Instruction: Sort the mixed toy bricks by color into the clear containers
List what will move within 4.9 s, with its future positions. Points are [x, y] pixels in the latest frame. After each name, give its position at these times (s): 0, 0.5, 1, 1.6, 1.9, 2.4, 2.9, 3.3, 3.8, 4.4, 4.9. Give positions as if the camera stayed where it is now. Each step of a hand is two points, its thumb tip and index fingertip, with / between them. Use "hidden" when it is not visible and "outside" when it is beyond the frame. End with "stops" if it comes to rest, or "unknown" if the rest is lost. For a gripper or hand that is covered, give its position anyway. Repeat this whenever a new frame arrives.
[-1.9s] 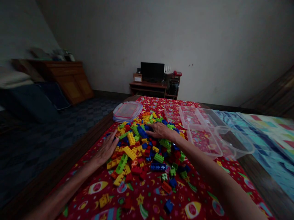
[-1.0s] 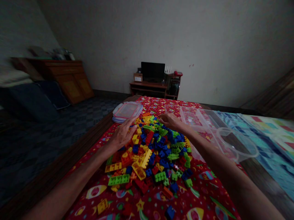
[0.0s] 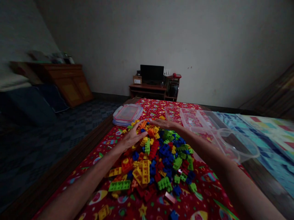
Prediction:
pile of mixed toy bricks: [154, 156] [155, 157] [153, 156] [155, 159] [155, 161] [154, 158] [155, 159] [153, 160] [155, 163] [159, 160] [157, 156]
left hand: [148, 132]/[144, 120] [137, 154]/[139, 131] [124, 180]/[127, 158] [160, 148]/[158, 130] [160, 130]/[156, 115] [131, 146]/[126, 133] [136, 134]/[135, 122] [125, 129]/[127, 126] [144, 125]/[144, 120] [158, 128]/[160, 118] [141, 208]/[143, 171]
right hand: [148, 122]/[147, 125] [159, 137]/[155, 129] [158, 149]/[152, 140] [166, 133]/[165, 133] [164, 127]/[162, 131] [155, 129]/[155, 129] [151, 116]/[152, 116] [144, 116]/[148, 122] [144, 125]/[146, 128] [180, 137]/[175, 129] [170, 177]/[159, 163]

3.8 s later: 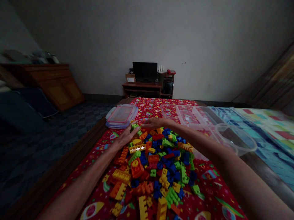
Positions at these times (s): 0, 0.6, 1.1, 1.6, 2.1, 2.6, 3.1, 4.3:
pile of mixed toy bricks: [154, 165] [158, 163] [154, 157] [161, 158] [155, 150] [157, 152] [157, 149] [159, 157]
left hand: [140, 127]/[140, 121] [155, 129]/[156, 117] [142, 215]/[142, 176] [167, 168]/[169, 142] [173, 193]/[182, 188] [125, 154]/[129, 139] [141, 147]/[144, 135] [146, 121]/[148, 119]
right hand: [140, 126]/[142, 129] [179, 137]/[173, 129] [170, 180]/[159, 165] [196, 158]/[187, 146] [188, 185]/[179, 174] [168, 203]/[156, 187] [161, 182]/[155, 170] [181, 116]/[177, 117]

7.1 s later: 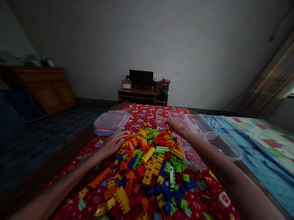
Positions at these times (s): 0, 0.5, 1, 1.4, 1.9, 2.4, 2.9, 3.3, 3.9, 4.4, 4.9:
pile of mixed toy bricks: [145, 167] [145, 167] [145, 165] [143, 165] [146, 158] [146, 154] [147, 163] [146, 163] [148, 163] [145, 166] [147, 164]
left hand: [125, 139]/[129, 137] [133, 139]/[136, 137] [105, 163]/[109, 144] [133, 194]/[130, 156] [141, 214]/[151, 182] [148, 172]/[156, 161] [117, 160]/[125, 148] [113, 166]/[120, 154] [119, 163]/[122, 147] [153, 153]/[152, 135] [136, 205]/[148, 183]
right hand: [171, 125]/[165, 126] [174, 128]/[168, 129] [169, 140]/[163, 137] [148, 160]/[146, 148] outside/[150, 196] [155, 175]/[151, 159] [217, 151]/[212, 144] [221, 154]/[213, 150] [199, 168]/[191, 162] [164, 168]/[159, 151] [147, 200]/[140, 176]

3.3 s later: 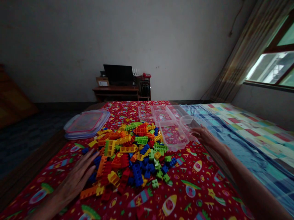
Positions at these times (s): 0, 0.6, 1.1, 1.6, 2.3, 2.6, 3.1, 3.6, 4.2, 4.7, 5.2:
pile of mixed toy bricks: [130, 156] [131, 155] [127, 158] [129, 155] [130, 161] [132, 161] [132, 154] [131, 160] stops
small orange brick: hidden hidden hidden hidden hidden hidden hidden hidden [140, 129] [141, 114] [133, 122]
left hand: [94, 166]/[99, 152] [100, 161]/[101, 146] [134, 144]/[131, 128] [119, 192]/[129, 169] [134, 145]/[136, 135] [133, 153]/[140, 144] [142, 182]/[153, 177] [129, 135]/[134, 134] [121, 130]/[124, 126] stops
right hand: [193, 134]/[188, 132] [176, 148]/[170, 145] [145, 155]/[139, 141] [130, 185]/[121, 167] [150, 147]/[139, 142] [154, 141]/[145, 140] [161, 133]/[154, 131] [159, 132]/[155, 131] [153, 130]/[151, 132] [151, 113]/[156, 117] unknown

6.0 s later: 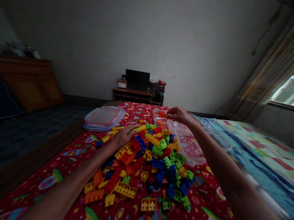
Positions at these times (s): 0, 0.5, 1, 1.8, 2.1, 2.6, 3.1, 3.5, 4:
long yellow brick: [152, 139] [152, 139] [155, 131] [155, 126] [150, 126] [158, 125] [186, 118] [188, 118] [188, 118]
narrow yellow brick: [141, 128] [141, 129] [142, 127] [151, 122] [147, 123] [155, 121] [184, 115] [188, 116] [187, 116]
left hand: [137, 129]/[140, 126] [136, 128]/[138, 130] [138, 126]/[139, 127] [151, 130]/[149, 119] [149, 127]/[148, 123] [149, 127]/[146, 123] [141, 129]/[140, 128] [137, 127]/[138, 127] [137, 128]/[139, 127]
right hand: [167, 116]/[166, 118] [158, 124]/[157, 128] [155, 135]/[150, 127] [156, 122]/[159, 121] [150, 129]/[153, 125] [160, 127]/[160, 123] [187, 118]/[187, 117] [191, 120]/[191, 117] [191, 120]/[190, 118]

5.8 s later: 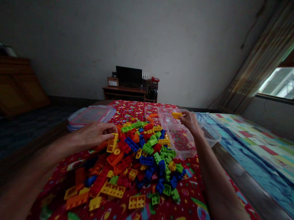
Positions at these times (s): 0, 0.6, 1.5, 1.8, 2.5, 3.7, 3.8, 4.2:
long yellow brick: [177, 116] [171, 122] [171, 122] [171, 122] [171, 122] [171, 122] [171, 122] hidden
narrow yellow brick: [177, 114] [167, 123] [167, 123] [167, 123] [167, 123] [167, 123] [167, 123] hidden
long yellow brick: hidden [119, 126] [167, 114] [176, 115] hidden hidden hidden hidden
orange studded brick: hidden hidden [113, 130] [113, 130] [115, 126] [157, 106] [156, 104] [148, 116]
right hand: [181, 117]/[180, 114] [179, 115]/[177, 111] [170, 116]/[169, 118] [179, 118]/[179, 120] [169, 114]/[166, 115] [158, 110]/[160, 114] [158, 108]/[159, 112] [150, 113]/[151, 118]

